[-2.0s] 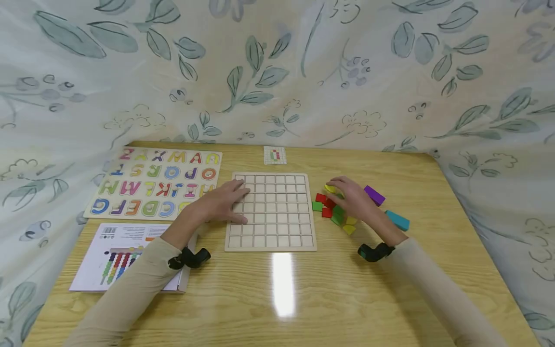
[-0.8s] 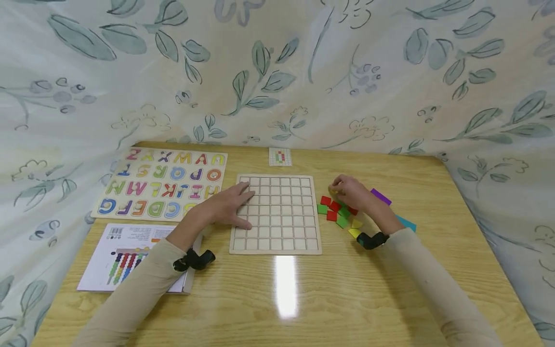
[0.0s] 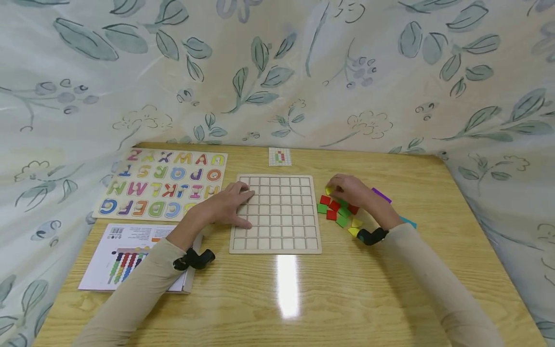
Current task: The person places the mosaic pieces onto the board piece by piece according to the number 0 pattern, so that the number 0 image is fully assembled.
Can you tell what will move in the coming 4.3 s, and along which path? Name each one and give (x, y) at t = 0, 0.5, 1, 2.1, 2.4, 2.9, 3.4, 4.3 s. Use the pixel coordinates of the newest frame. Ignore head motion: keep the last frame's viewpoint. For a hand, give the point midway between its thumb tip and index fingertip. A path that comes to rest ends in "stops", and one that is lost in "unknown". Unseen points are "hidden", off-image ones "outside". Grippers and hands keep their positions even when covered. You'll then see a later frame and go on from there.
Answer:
yellow triangular mosaic tile: (328, 191) (312, 183) (268, 191) (263, 191) (267, 187) stops
right hand: (332, 193) (314, 188) (269, 193) (269, 196) (310, 197) (354, 194) stops

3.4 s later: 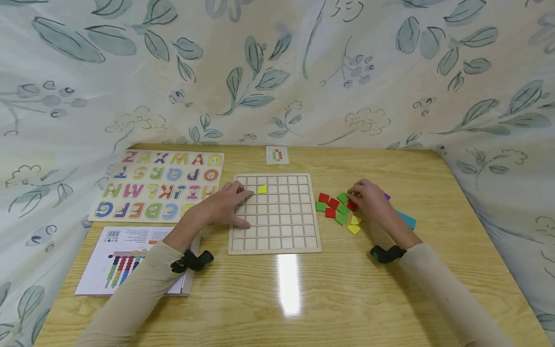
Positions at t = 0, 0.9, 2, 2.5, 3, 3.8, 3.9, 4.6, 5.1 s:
yellow triangular mosaic tile: (350, 194) (350, 191) (282, 188) stops
red square mosaic tile: (351, 205) (351, 205) (351, 205) (351, 205) (351, 205) (352, 203) (353, 203) (353, 204) (295, 190)
right hand: (351, 197) (350, 193) (283, 192) (286, 194) (343, 199) (352, 205) (352, 205) (354, 205) (297, 193)

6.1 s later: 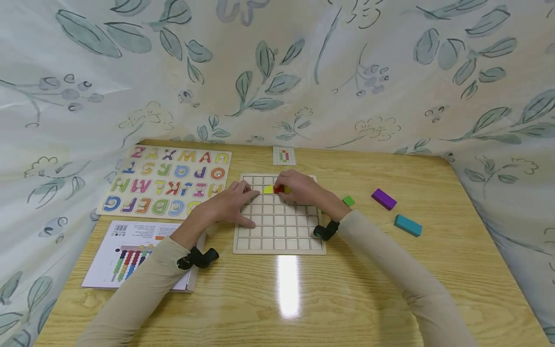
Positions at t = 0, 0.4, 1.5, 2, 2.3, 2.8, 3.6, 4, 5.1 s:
red square mosaic tile: hidden hidden (328, 198) (327, 194) (299, 200) (290, 201) stops
right hand: (279, 193) (297, 195) (333, 203) (330, 198) (303, 203) (292, 204) (291, 203) (292, 202) (301, 204)

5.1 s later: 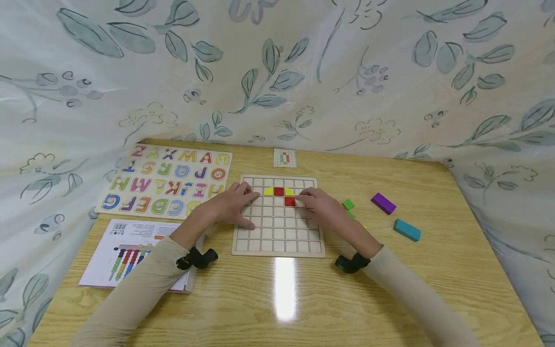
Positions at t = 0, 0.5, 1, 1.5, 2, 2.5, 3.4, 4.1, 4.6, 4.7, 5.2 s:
red square mosaic tile: (336, 218) (336, 218) (334, 218) (335, 218) (331, 223) (330, 225) (329, 226) (300, 217) (288, 213) stops
right hand: (301, 206) (345, 212) (337, 219) (337, 221) (335, 233) (335, 234) (334, 235) (303, 223) (292, 218) stops

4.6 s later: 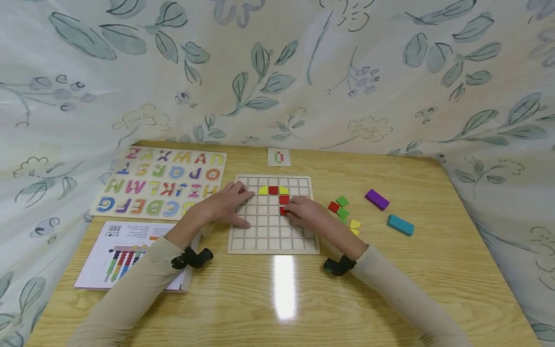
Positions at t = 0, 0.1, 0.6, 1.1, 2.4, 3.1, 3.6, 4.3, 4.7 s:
red square mosaic tile: (334, 206) (334, 206) (334, 206) (334, 206) (334, 206) (334, 206) (334, 208) (321, 206) (292, 221)
right hand: (288, 214) (288, 214) (287, 213) (288, 214) (344, 206) (337, 208) (333, 211) (321, 211) (294, 224)

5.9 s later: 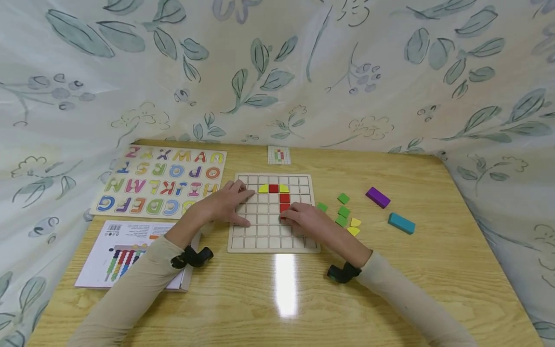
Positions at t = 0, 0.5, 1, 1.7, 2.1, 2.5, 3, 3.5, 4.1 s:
right hand: (285, 222) (285, 222) (284, 223) (285, 222) (285, 225) (316, 222) (360, 220) (361, 221) (358, 226)

